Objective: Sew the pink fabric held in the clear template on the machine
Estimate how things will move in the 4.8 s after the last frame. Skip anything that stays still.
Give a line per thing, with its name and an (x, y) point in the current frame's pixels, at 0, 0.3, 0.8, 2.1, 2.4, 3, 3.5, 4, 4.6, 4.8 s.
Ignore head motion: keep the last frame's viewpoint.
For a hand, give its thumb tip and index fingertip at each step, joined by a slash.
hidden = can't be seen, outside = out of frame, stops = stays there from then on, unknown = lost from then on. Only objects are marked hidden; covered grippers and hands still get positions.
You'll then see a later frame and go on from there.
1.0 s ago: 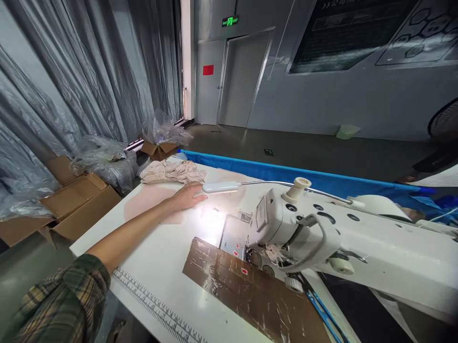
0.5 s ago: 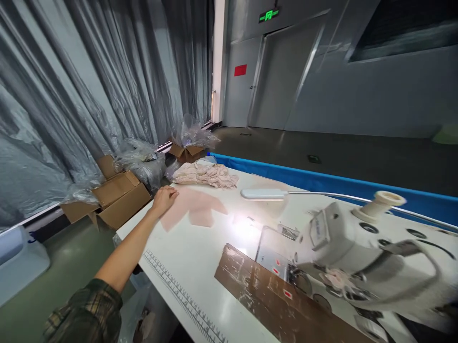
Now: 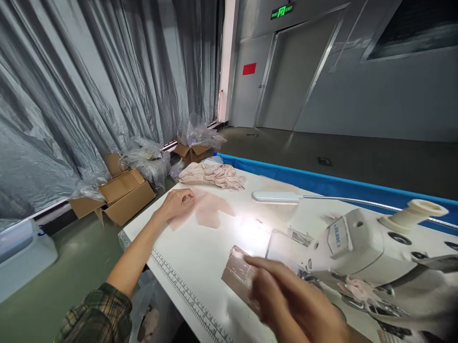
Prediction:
sheer pink fabric piece: (185, 212) (197, 222) (198, 231) outside outside (288, 326) (279, 322) outside (302, 339) outside
left hand: (192, 200)/(193, 199) (197, 220)/(198, 222) (203, 218)/(204, 211) outside (283, 334)/(279, 331) (275, 257)/(260, 254) (271, 252)/(258, 251) outside (279, 288)/(276, 291) (322, 342)/outside
right hand: (248, 272)/(240, 265) (212, 223)/(213, 235) (206, 223)/(205, 225) outside outside (347, 327)/(342, 326) (338, 319)/(332, 319) unknown

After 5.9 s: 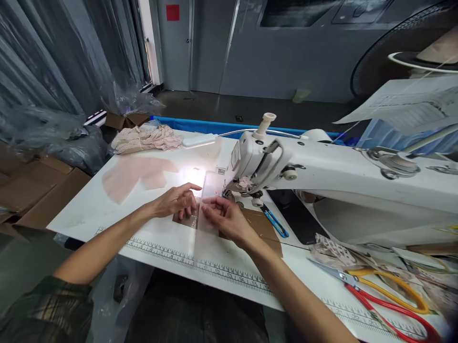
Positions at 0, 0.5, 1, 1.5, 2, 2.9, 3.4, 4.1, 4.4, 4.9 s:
sheer pink fabric piece: (204, 217) (198, 214) (205, 214) (206, 214) (205, 214) (211, 216) (210, 215) (210, 216) (212, 218) (214, 215)
left hand: (196, 199)/(203, 190) (194, 205)/(195, 186) (199, 203)/(190, 183) (200, 205)/(193, 185) (199, 206)/(194, 186) (220, 206)/(222, 203) (218, 205)/(218, 200) (220, 206)/(221, 197) (222, 208)/(220, 199) (218, 215)/(220, 211)
right hand: (200, 206)/(200, 205) (224, 223)/(213, 214) (229, 220)/(217, 211) (230, 224)/(217, 218) (231, 233)/(215, 228) (232, 225)/(218, 218) (231, 222)/(220, 213) (232, 221)/(220, 214) (233, 222)/(220, 215) (232, 221)/(221, 212)

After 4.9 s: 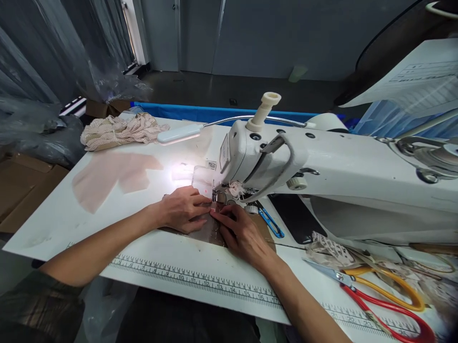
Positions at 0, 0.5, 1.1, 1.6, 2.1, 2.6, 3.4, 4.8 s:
sheer pink fabric piece: (203, 217) (200, 217) (208, 222) (209, 224) (212, 223) (212, 224) (212, 224) (207, 217)
left hand: (207, 219)/(209, 213) (209, 212)/(210, 204) (202, 230)/(203, 225) (204, 224)/(203, 226) (207, 225)/(208, 227) (207, 234)/(206, 234) (206, 233)/(207, 235) (202, 231)/(206, 219)
right hand: (222, 223)/(210, 214) (221, 223)/(209, 213) (231, 213)/(219, 206) (224, 222)/(213, 212) (230, 211)/(221, 205) (224, 217)/(213, 206) (224, 221)/(210, 213) (221, 216)/(212, 204)

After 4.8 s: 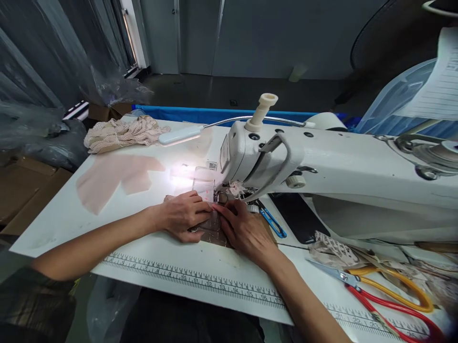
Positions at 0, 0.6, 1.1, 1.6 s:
sheer pink fabric piece: (208, 217) (207, 214) (206, 206) (205, 197)
left hand: (204, 232)/(208, 220) (203, 224)/(213, 210) (204, 219)/(211, 204) (207, 213)/(208, 201)

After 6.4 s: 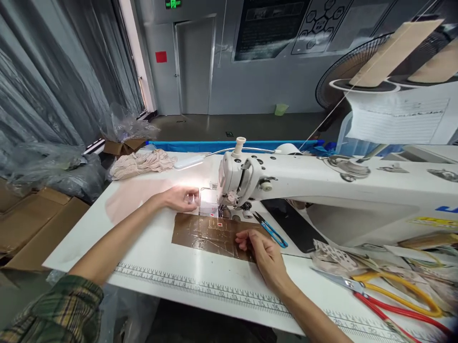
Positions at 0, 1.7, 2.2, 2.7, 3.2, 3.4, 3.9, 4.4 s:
sheer pink fabric piece: (204, 201) (198, 213) stops
scissors with red and yellow handles: (376, 295) (376, 295) (387, 302) (315, 270) (257, 244) (236, 233) (227, 229) (229, 230)
left hand: (193, 206)/(195, 204) (203, 213)/(203, 201) (206, 218)/(209, 208) (206, 214)/(208, 202) (204, 213)/(207, 199) stops
right hand: (249, 228)/(236, 238) (392, 282)/(382, 280) (416, 320)/(380, 295) unknown

